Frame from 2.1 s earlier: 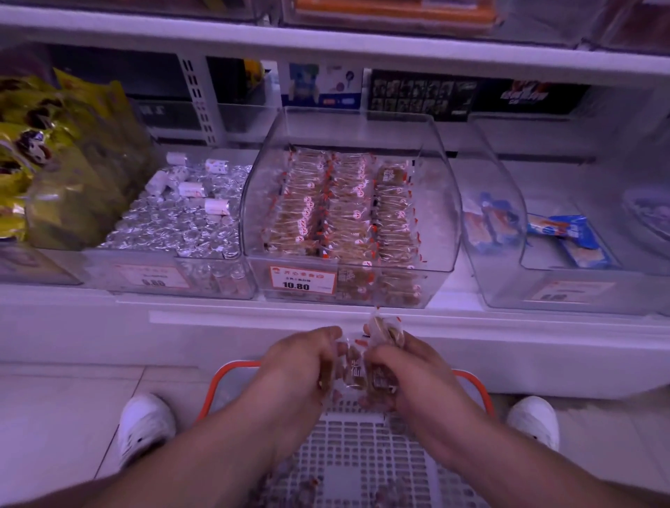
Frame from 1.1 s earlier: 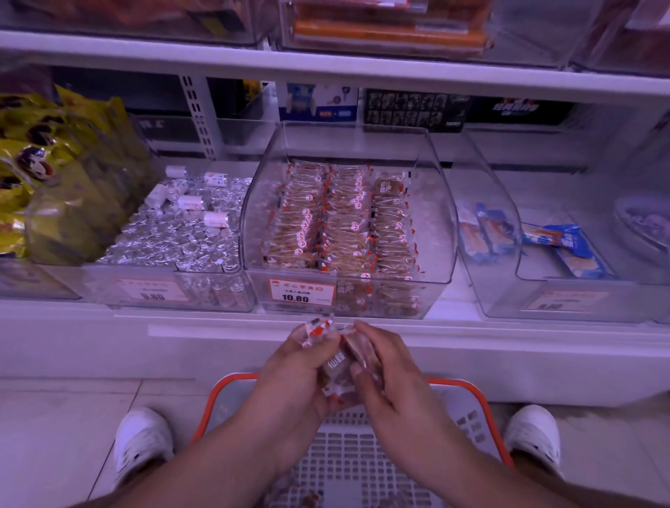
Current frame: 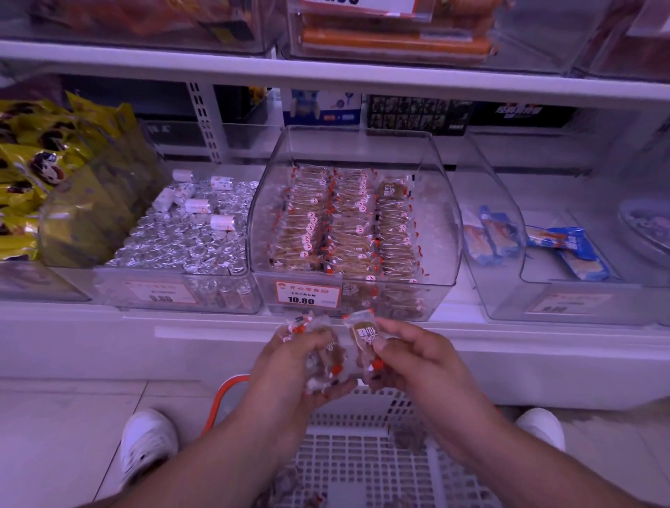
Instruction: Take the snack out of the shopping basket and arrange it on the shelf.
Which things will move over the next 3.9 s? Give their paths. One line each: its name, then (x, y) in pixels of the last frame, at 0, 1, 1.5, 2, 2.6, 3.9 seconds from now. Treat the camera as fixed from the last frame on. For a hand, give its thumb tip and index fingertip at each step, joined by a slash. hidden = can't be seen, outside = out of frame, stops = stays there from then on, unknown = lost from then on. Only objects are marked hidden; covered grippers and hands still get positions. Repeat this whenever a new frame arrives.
bunch of clear-wrapped brown snacks: (337, 352) (356, 321) (403, 252) (404, 187) (393, 189) (399, 189)
left hand: (337, 337)/(336, 325) (379, 332)/(366, 316) (423, 280)/(391, 256) (406, 210)/(410, 179) (397, 204)/(409, 165) (396, 203)/(399, 191)
right hand: (370, 343)/(362, 324) (351, 332)/(336, 313) (413, 272)/(373, 257) (458, 234)/(454, 201) (423, 248)/(466, 183) (423, 256)/(461, 191)

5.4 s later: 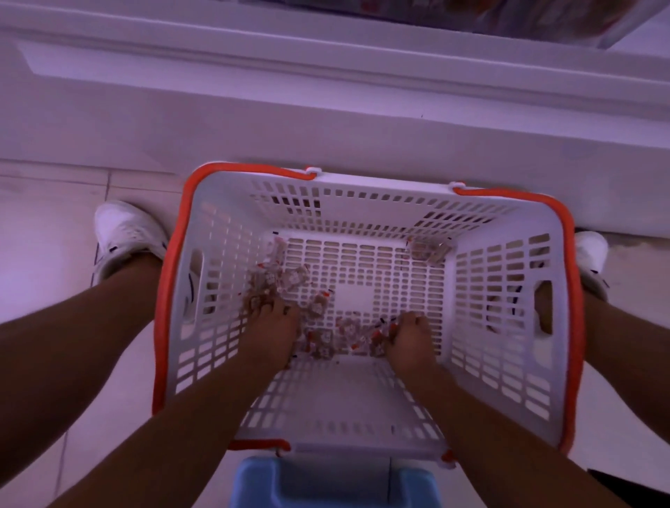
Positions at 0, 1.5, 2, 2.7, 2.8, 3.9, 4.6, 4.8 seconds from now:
bunch of clear-wrapped brown snacks: (345, 337) (350, 342) (416, 224) (490, 166) (481, 148) (468, 174) (481, 161) (501, 160)
left hand: (284, 338)/(290, 314) (310, 351)/(313, 336) (393, 204)/(379, 184) (512, 70)/(485, 131) (430, 73)/(469, 124) (451, 48)/(427, 112) (473, 23)/(434, 120) (477, 68)/(454, 134)
right hand: (388, 339)/(399, 328) (369, 348)/(367, 344) (481, 249)/(466, 236) (545, 142)/(576, 54) (549, 111)/(592, 13) (496, 159)/(506, 72) (559, 118)/outside (524, 61)/outside

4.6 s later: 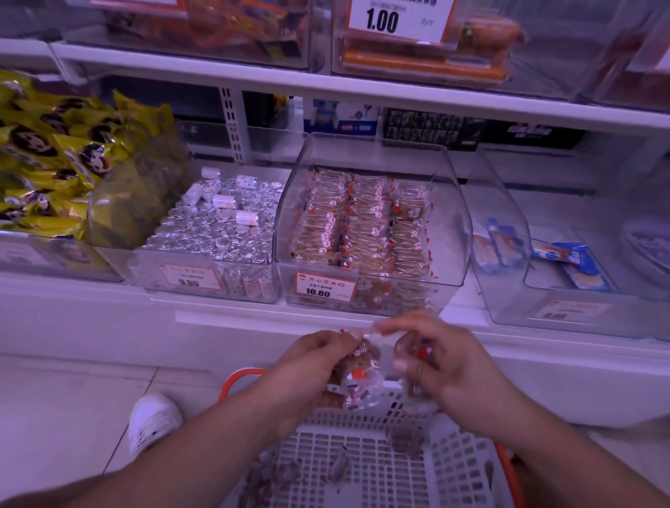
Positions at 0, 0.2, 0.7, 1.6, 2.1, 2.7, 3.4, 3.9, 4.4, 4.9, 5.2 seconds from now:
bunch of clear-wrapped brown snacks: (377, 372) (385, 371) (360, 380) (368, 341) (377, 340) (389, 336) (370, 331) (412, 282) (421, 202) (412, 210) (413, 214)
left hand: (363, 331)/(363, 353) (370, 340)/(369, 360) (344, 307)/(354, 320) (363, 300)/(330, 286) (354, 317)/(368, 299) (430, 389)/(387, 280) (410, 399)/(378, 263) (432, 318)/(407, 270) (414, 231)/(423, 190) (423, 231)/(424, 189) (422, 240)/(422, 193)
right hand: (389, 360)/(373, 328) (370, 348)/(391, 299) (355, 340)/(359, 339) (350, 333)/(339, 319) (397, 303)/(355, 312) (410, 292)/(367, 296) (376, 325)/(335, 321) (420, 291)/(434, 235) (520, 245)/(525, 207) (498, 249)/(502, 211) (490, 255)/(498, 217)

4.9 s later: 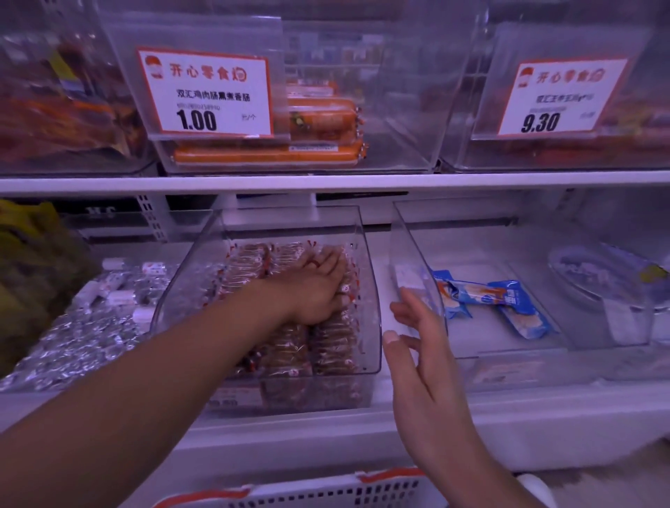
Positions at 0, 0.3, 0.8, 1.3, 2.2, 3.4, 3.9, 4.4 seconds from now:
left hand: (349, 297)/(345, 251) (350, 306)/(346, 254) (288, 406)/(311, 388) outside outside outside outside outside
right hand: (396, 335)/(399, 286) (391, 342)/(396, 293) (392, 459)/(374, 436) outside outside outside outside outside

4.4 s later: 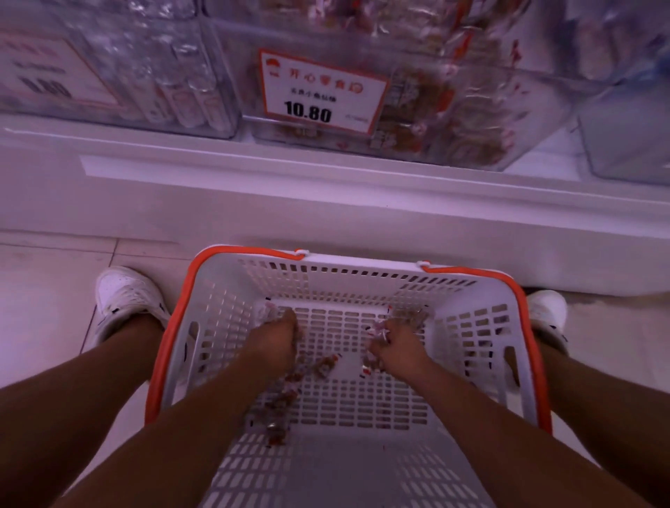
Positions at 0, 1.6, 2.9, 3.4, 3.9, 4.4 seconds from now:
bunch of clear-wrapped brown snacks: (335, 346) (343, 330) (515, 169) (461, 185) (464, 156) (518, 71)
left hand: (292, 341)/(293, 330) (330, 335)/(330, 326) (459, 139)/(430, 126) (417, 110)/(433, 98) (446, 142)/(433, 76) (494, 49)/outside
right hand: (369, 343)/(371, 337) (351, 345)/(361, 334) (492, 239)/(490, 196) (447, 182)/(457, 148) (471, 156)/(414, 164) (448, 161)/(393, 102)

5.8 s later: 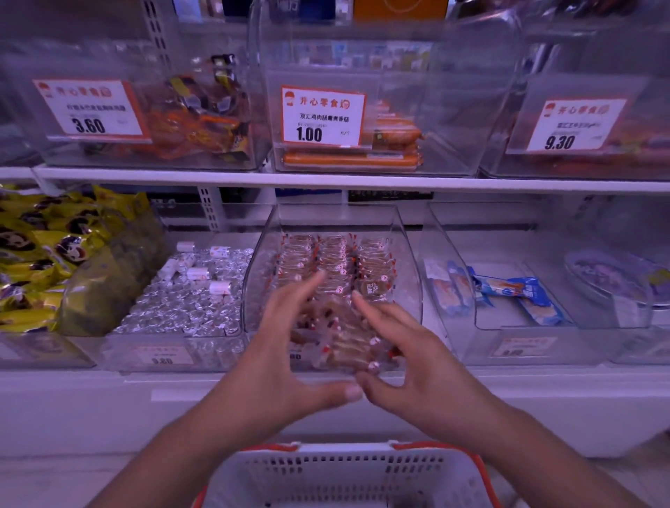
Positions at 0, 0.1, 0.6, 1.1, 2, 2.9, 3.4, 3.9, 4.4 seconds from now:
bunch of clear-wrapped brown snacks: (343, 337) (352, 336) (389, 276) (379, 291) (377, 293) hidden hidden hidden hidden
left hand: (364, 391)/(329, 275) (365, 399)/(365, 284) (391, 313)/(391, 263) (388, 311)/(382, 273) (386, 317)/(389, 263) outside outside outside outside
right hand: (355, 371)/(349, 293) (358, 372)/(354, 282) (392, 306)/(414, 232) (460, 279)/(463, 246) (445, 354)/(426, 336) outside/(397, 507) outside outside outside

